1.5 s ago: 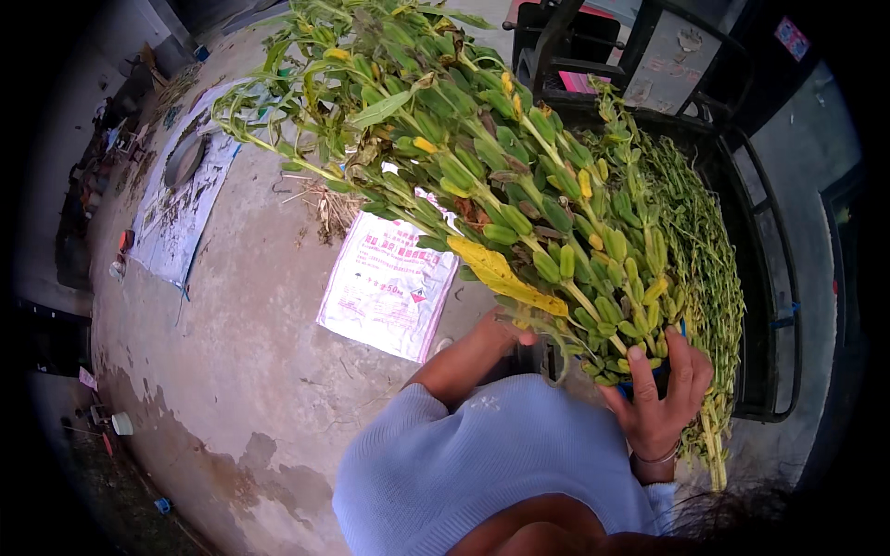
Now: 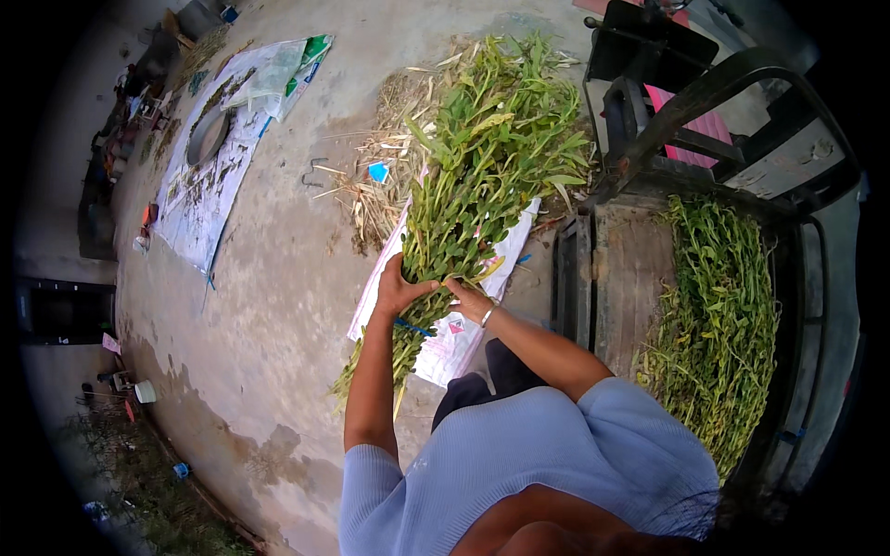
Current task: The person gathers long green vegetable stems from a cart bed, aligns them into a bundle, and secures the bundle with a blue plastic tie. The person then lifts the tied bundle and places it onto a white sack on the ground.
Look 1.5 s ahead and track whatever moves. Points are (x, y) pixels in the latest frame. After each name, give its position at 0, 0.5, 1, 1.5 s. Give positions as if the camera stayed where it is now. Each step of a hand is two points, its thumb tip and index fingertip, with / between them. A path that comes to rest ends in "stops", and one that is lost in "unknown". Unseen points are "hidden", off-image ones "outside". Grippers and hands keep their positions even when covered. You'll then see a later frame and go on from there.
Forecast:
bundle of green stems with blue tie: (456, 222) (456, 255) stops
left hand: (430, 289)/(399, 256) (422, 398)/(409, 405) (407, 373)/(407, 379) (425, 374)/(416, 379)
right hand: (444, 284)/(441, 278) (576, 335)/(582, 332) (562, 374)/(563, 381) (533, 485)/(527, 493)

